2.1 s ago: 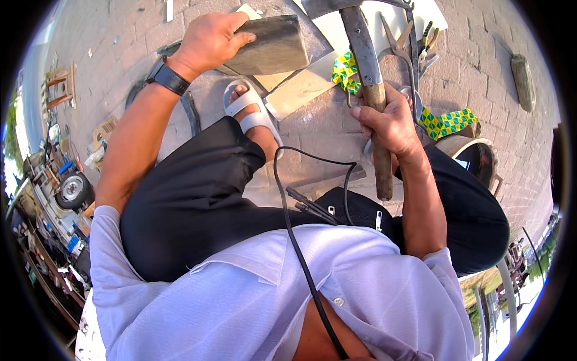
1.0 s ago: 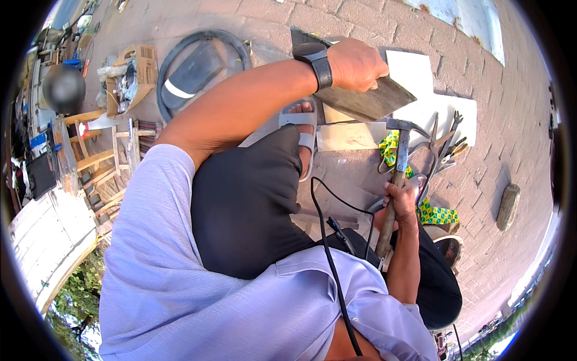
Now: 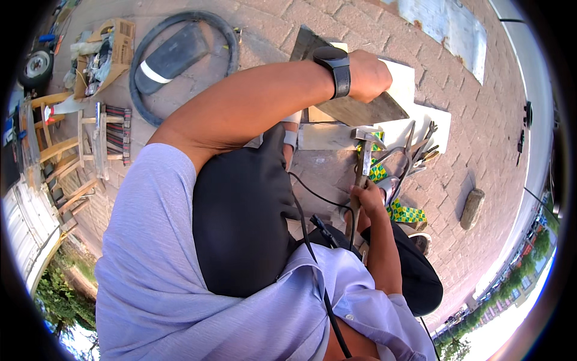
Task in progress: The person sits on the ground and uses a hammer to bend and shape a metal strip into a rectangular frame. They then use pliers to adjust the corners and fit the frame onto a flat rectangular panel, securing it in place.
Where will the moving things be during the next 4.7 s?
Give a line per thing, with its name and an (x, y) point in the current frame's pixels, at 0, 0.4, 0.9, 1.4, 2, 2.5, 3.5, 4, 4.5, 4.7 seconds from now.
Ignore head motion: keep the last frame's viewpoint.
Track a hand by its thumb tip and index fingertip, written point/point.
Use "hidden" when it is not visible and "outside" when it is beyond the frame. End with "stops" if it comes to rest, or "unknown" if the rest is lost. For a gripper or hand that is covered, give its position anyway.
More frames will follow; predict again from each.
claw hammer with wooden handle: (362, 176) (354, 176) (352, 175) (352, 175) (352, 175) (352, 175) (360, 177) (411, 164) (409, 159) (401, 159)
cream panel with sheet-metal backing and frame: (352, 101) (349, 99) (354, 101) (382, 121) (439, 140) (388, 102) (372, 104) (373, 98) (378, 100) (378, 100)
left hand: (366, 88)/(369, 88) (365, 88)/(370, 81) (355, 92)/(356, 80) (406, 116)/(408, 113) (466, 145)/(483, 113) (389, 97)/(394, 80) (394, 110)/(400, 99) (392, 100)/(392, 90) stops
right hand: (352, 188)/(355, 185) (342, 185)/(345, 183) (376, 144)/(385, 136) (404, 145)/(401, 136) (419, 180)/(419, 170) (359, 153)/(376, 152) (352, 169)/(352, 168) (390, 174)/(400, 163) (387, 167)/(400, 159) (380, 163)/(389, 156)

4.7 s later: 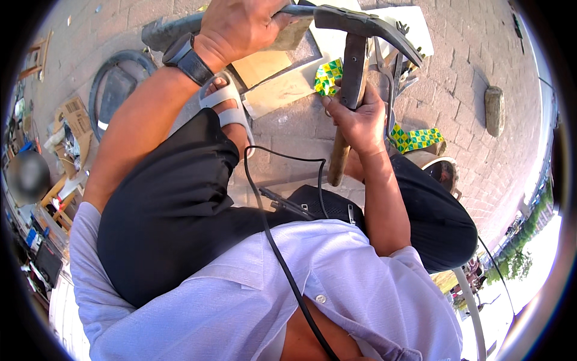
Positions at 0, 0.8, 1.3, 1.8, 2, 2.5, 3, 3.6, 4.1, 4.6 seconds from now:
claw hammer with wooden handle: (352, 81) (379, 79) (358, 83) (348, 69) (366, 70) (346, 66) (354, 65) (347, 65) (342, 74) (329, 106)
left hand: (287, 17)/(274, 9) (285, 18)/(284, 4) (290, 18)/(286, 5) (286, 18)/(271, 10) (283, 16)/(270, 10) (284, 9)/(268, 3) (283, 5)/outside (286, 6)/(270, 1) (287, 6)/outside (288, 20)/(281, 4)
right hand: (326, 99)/(339, 84) (344, 86)/(352, 78) (333, 97)/(341, 86) (330, 88)/(345, 73) (338, 83)/(358, 71) (333, 87)/(348, 65) (338, 83)/(356, 65) (334, 79)/(349, 61) (326, 85)/(341, 78) (318, 104)/(323, 106)

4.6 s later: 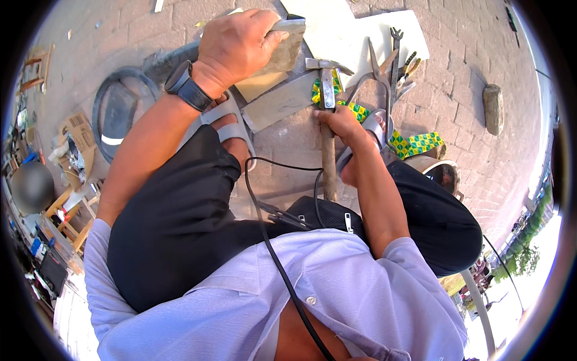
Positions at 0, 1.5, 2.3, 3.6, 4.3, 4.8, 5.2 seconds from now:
claw hammer with wooden handle: (327, 117) (317, 110) (323, 116) (362, 99) (355, 94) (369, 83) (388, 73)
cream panel with sheet-metal backing and frame: (266, 52) (250, 61) (261, 60) (265, 58) (262, 59) (261, 59) (257, 59)
left hand: (281, 36)/(273, 21) (285, 49)/(287, 36) (290, 47)/(298, 27) (286, 38)/(287, 22) (285, 38)/(285, 23) (291, 40)/(292, 23) (291, 41)/(292, 24)
right hand: (316, 115)/(321, 117) (300, 48)/(303, 37) (317, 102)/(340, 95) (341, 108)/(346, 104) (337, 111)/(343, 102) (356, 102)/(362, 99) (379, 90)/(380, 81)

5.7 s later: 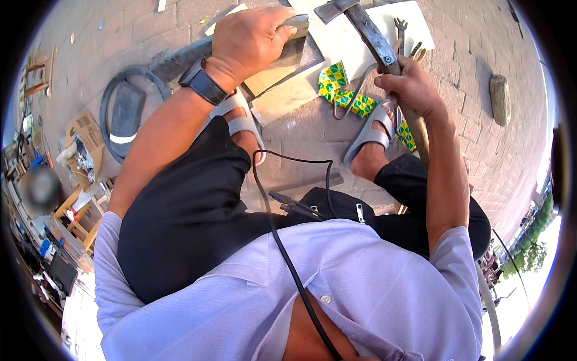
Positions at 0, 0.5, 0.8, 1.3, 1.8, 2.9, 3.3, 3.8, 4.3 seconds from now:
claw hammer with wooden handle: (389, 63) (352, 102) (344, 130) stops
cream panel with sheet-metal backing and frame: (266, 52) (270, 51) (267, 48) (240, 62) (227, 94) (234, 126) (287, 164) (273, 82) (200, 67)
left hand: (294, 29)/(295, 12) (295, 26)/(297, 8) (289, 33)/(297, 13) (217, 4)/outside (185, 98)/(180, 108) (169, 189)/(166, 126) (124, 273)/(109, 183) (130, 259)/(121, 186) (64, 266)/(35, 184)
right hand: (379, 81)/(381, 75) (342, 108)/(345, 108) (337, 82)/(349, 70) (302, 50)/(313, 42) (301, 74)/(306, 66) (373, 130)/(343, 91) (406, 147)/(390, 108) (396, 138)/(387, 93) (347, 145)/(334, 97)

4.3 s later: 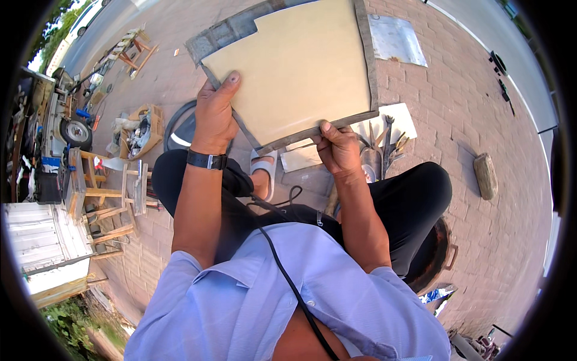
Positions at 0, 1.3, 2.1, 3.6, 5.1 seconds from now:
claw hammer with wooden handle: (333, 197) (333, 197) (333, 197) (333, 197) (382, 141)
cream panel with sheet-metal backing and frame: (296, 70) (295, 99) (317, 111) (367, 98) (358, 100)
left hand: (237, 73)/(239, 61) (246, 71)/(250, 60) (292, 115)/(290, 109) (369, 88)/(367, 77) (369, 90)/(356, 87)
right hand: (325, 121)/(323, 109) (360, 88)/(354, 81) (350, 111)/(354, 113) (388, 105)/(388, 106) (374, 135)/(375, 135)

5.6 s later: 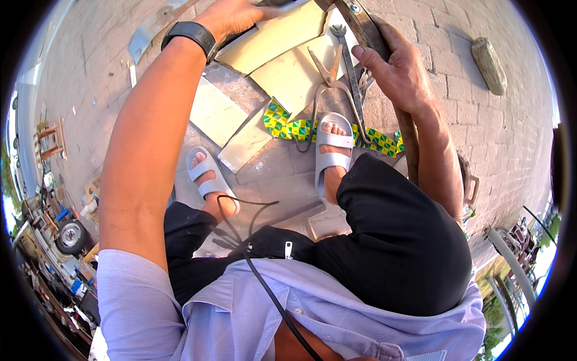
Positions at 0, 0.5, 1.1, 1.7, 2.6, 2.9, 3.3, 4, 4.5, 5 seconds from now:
claw hammer with wooden handle: (382, 54) (381, 45) (359, 57) (363, 55) (339, 53) (342, 59) (337, 63) (336, 63) (363, 62) (360, 60)
cream panel with sheet-metal backing and frame: (270, 34) (269, 35) (271, 39) (267, 38) (266, 39) (269, 40) (263, 45) (262, 46) (273, 39) (275, 39)
left hand: (279, 14)/(262, 15) (273, 21)/(257, 23) (282, 16)/(265, 21) (245, 40)/(232, 37) (245, 51)/(232, 47) (250, 44)/(232, 44) (245, 50)/(225, 49) (243, 46)/(223, 46) (247, 51)/(229, 49) (275, 33)/(254, 34)
right hand: (354, 48)/(368, 22) (352, 33)/(355, 14) (342, 49)/(349, 30) (343, 50)/(349, 29) (317, 57)/(323, 28) (323, 58)/(328, 31) (318, 59)/(327, 33) (314, 61)/(326, 31) (345, 49)/(353, 29) (342, 51)/(353, 30)

